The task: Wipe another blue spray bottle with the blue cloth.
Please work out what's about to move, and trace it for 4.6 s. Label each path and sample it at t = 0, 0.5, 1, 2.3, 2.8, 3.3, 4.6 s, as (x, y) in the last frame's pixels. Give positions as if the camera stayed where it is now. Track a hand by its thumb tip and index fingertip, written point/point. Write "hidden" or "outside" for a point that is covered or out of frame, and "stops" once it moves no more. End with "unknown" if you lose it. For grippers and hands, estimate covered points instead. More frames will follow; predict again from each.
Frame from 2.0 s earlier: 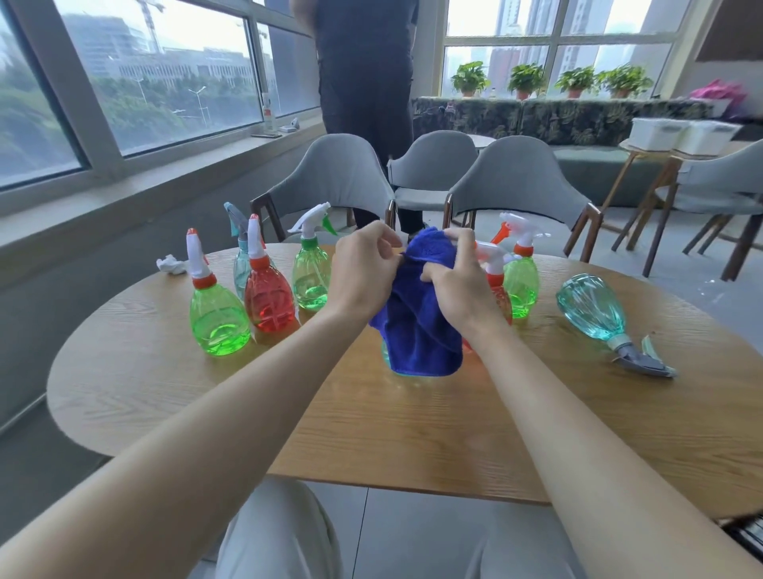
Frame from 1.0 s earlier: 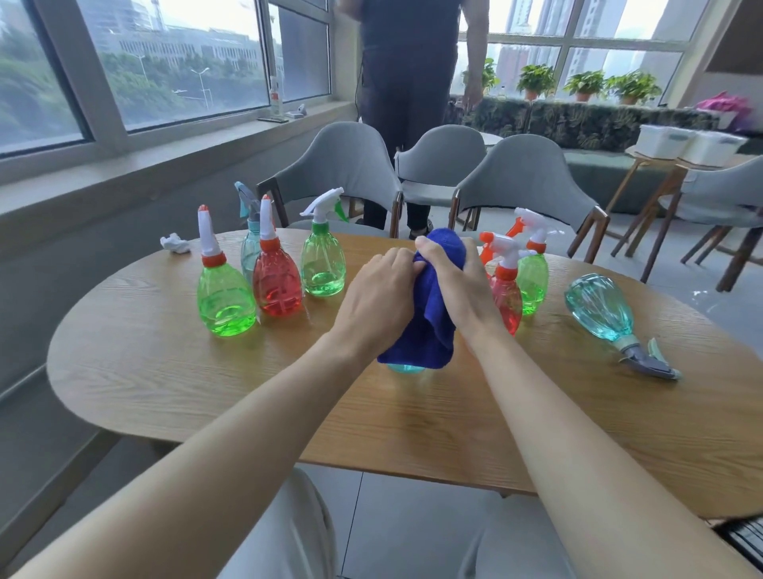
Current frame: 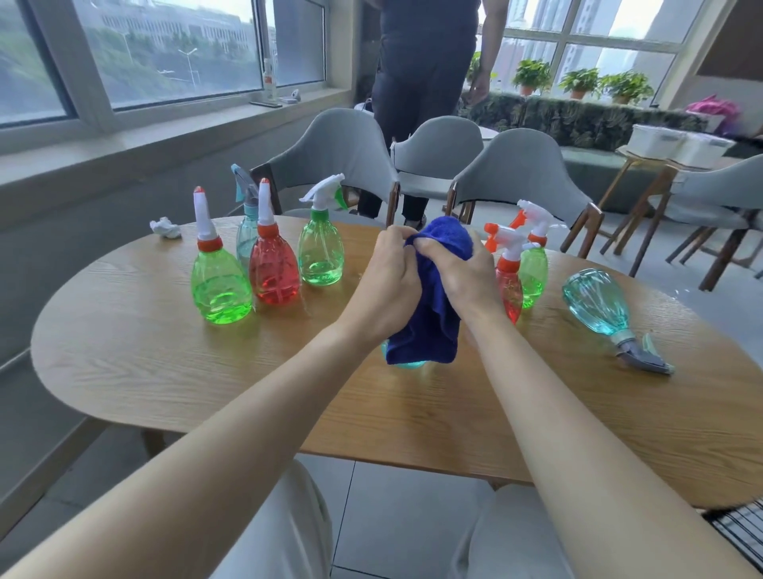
blue cloth: (432, 298) (422, 299) (426, 299) (441, 310) (447, 315) (455, 319) (447, 310)
blue spray bottle with gray trigger: (403, 332) (407, 334) (414, 334) (415, 330) (428, 315) stops
left hand: (408, 247)/(421, 240) (413, 236)/(403, 256) (407, 240)/(415, 273) (433, 271)/(437, 246) (417, 253)/(429, 268) (418, 253)/(429, 269) (415, 255)/(428, 261)
right hand: (420, 237)/(431, 238) (437, 234)/(438, 262) (441, 237)/(446, 265) (438, 265)/(438, 247) (453, 278)/(450, 276) (457, 286)/(456, 274) (464, 274)/(465, 261)

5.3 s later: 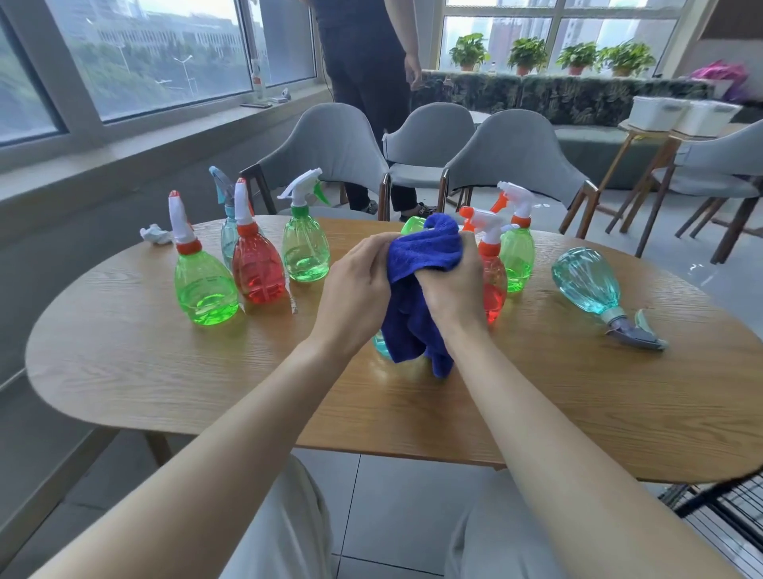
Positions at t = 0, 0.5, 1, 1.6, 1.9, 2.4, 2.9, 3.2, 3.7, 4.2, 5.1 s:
blue cloth: (411, 296) (416, 303) (425, 305) (401, 301) (405, 304) (395, 308) (415, 312) (425, 318) (413, 312) (408, 299) (408, 302)
left hand: (380, 246)/(403, 238) (415, 250)/(414, 232) (383, 253)/(404, 237) (383, 252)/(410, 237) (388, 267)/(408, 236) (392, 256)/(408, 233) (410, 264)/(406, 238) (383, 230)/(400, 221) (390, 212)/(406, 227) (389, 230)/(423, 261) (383, 230)/(385, 259)
right hand: (412, 256)/(430, 239) (410, 256)/(435, 239) (431, 271)/(428, 255) (397, 256)/(437, 248) (413, 268)/(435, 244) (394, 252)/(434, 246) (418, 261)/(424, 243) (424, 281)/(423, 272) (410, 270)/(412, 259) (414, 248)/(410, 234) (400, 245)/(409, 240)

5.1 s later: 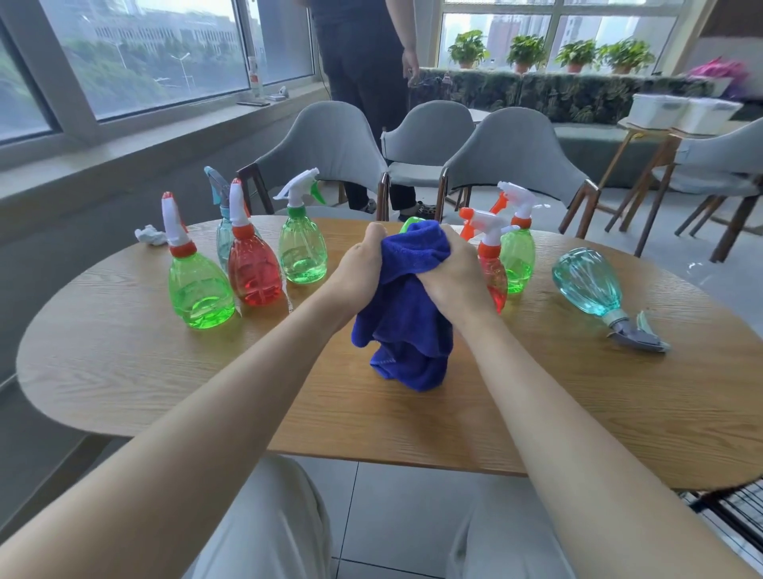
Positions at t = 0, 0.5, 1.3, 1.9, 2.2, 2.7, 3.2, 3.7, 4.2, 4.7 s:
blue cloth: (407, 306) (408, 307) (415, 318) (416, 317) (413, 318) (402, 323) (407, 326) (424, 333) (423, 344) (412, 340)
blue spray bottle with gray trigger: (397, 303) (399, 303) (400, 304) (400, 307) (400, 307) (392, 306) (400, 306) (410, 309) stops
left hand: (381, 232)/(383, 262) (381, 231)/(387, 264) (378, 230)/(401, 266) (376, 230)/(392, 264) (378, 229)/(396, 266) (356, 218)/(404, 258) (379, 237)/(416, 264) (412, 274)/(420, 290) (412, 276)/(402, 302) (412, 270)/(417, 283)
right hand: (399, 247)/(408, 242) (411, 246)/(413, 242) (426, 277)/(425, 248) (429, 267)/(424, 251) (421, 263)/(425, 249) (399, 277)/(420, 245) (408, 273)/(415, 252) (434, 290)/(425, 284) (451, 300)/(441, 292) (430, 292)/(419, 296)

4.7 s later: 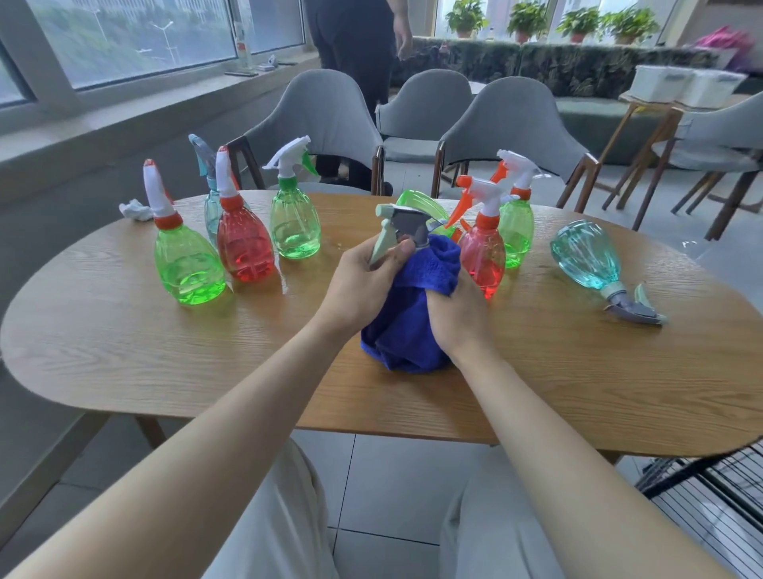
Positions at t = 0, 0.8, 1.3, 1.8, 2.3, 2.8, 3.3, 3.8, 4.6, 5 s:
blue cloth: (408, 313) (408, 317) (409, 321) (408, 313) (411, 317) (412, 312) (411, 317) (397, 322) (384, 320) (400, 318)
blue spray bottle with gray trigger: (404, 284) (412, 290) (415, 290) (415, 288) (413, 288) (414, 288) (408, 283) (398, 271) (383, 273) (404, 272)
left hand: (408, 241)/(413, 255) (402, 255)/(407, 274) (400, 239)/(420, 269) (396, 245)/(419, 251) (395, 245)/(415, 255) (392, 242)/(418, 253) (378, 231)/(412, 239) (360, 216)/(384, 233) (347, 218)/(365, 246) (401, 235)/(411, 240)
right hand: (427, 264)/(415, 268) (409, 265)/(407, 259) (410, 257)/(414, 268) (415, 251)/(419, 262) (396, 278)/(408, 249) (409, 256)/(408, 271) (412, 279)/(422, 252) (400, 289)/(408, 282) (377, 279)/(394, 265) (398, 270)/(401, 255)

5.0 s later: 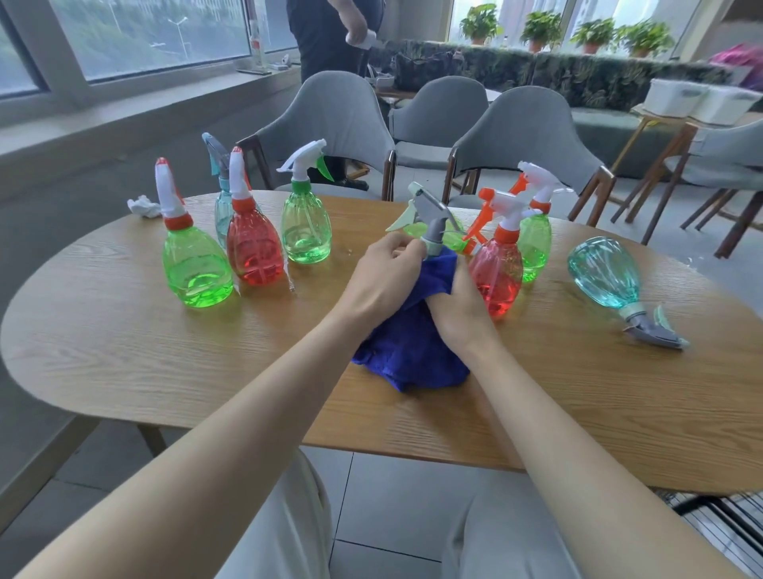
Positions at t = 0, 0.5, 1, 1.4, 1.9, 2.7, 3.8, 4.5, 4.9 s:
blue cloth: (414, 332) (410, 333) (418, 322) (423, 326) (413, 323) (422, 330) (399, 339) (399, 346) (389, 348)
blue spray bottle with gray trigger: (420, 284) (415, 286) (423, 274) (418, 270) (412, 273) (408, 265) (392, 261) (395, 265) (388, 269)
left hand: (419, 247)/(428, 252) (431, 233)/(432, 247) (440, 217)/(444, 211) (422, 208)/(424, 212) (413, 199)/(410, 215) (394, 198)/(418, 234) (359, 213)/(371, 230) (376, 198)/(378, 237) (378, 214)/(385, 240)
right hand: (414, 283)/(417, 266) (424, 284)/(415, 260) (435, 263)/(425, 249) (437, 263)/(422, 269) (415, 270)/(412, 248) (435, 254)/(417, 281) (394, 296)/(414, 247) (399, 299)/(415, 264) (392, 303)/(409, 255)

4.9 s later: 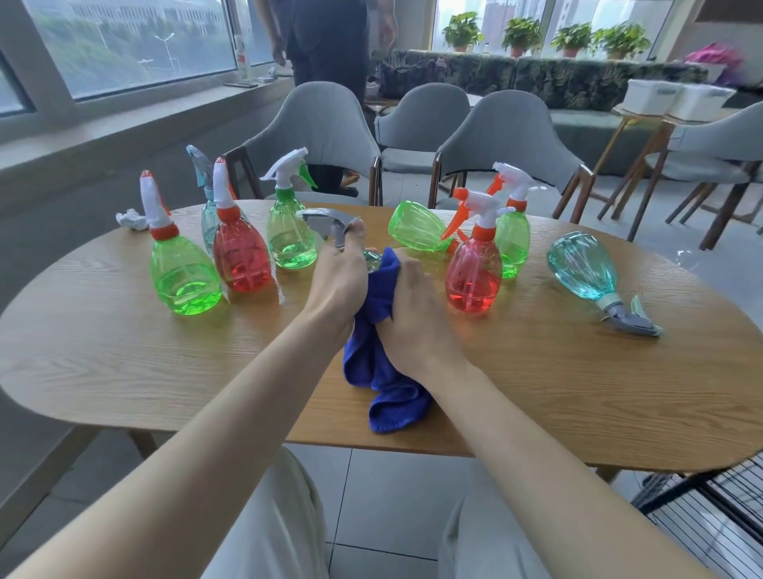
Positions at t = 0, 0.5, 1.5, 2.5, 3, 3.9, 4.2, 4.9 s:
blue spray bottle with gray trigger: (370, 270) (362, 284) (368, 280) (343, 287) (348, 281) (357, 278) stops
left hand: (357, 216)/(366, 242) (351, 219)/(352, 236) (379, 229)/(377, 252) (329, 243)/(345, 245) (335, 246)/(354, 242) (347, 243)/(361, 250) (349, 231)/(362, 238) (348, 237)/(363, 242)
right hand: (374, 303)/(390, 255) (393, 327)/(400, 277) (372, 282)/(366, 259) (383, 281)/(382, 289) (382, 286)/(374, 288) (388, 280)/(378, 246) (385, 289)/(367, 289) (386, 274)/(370, 287)

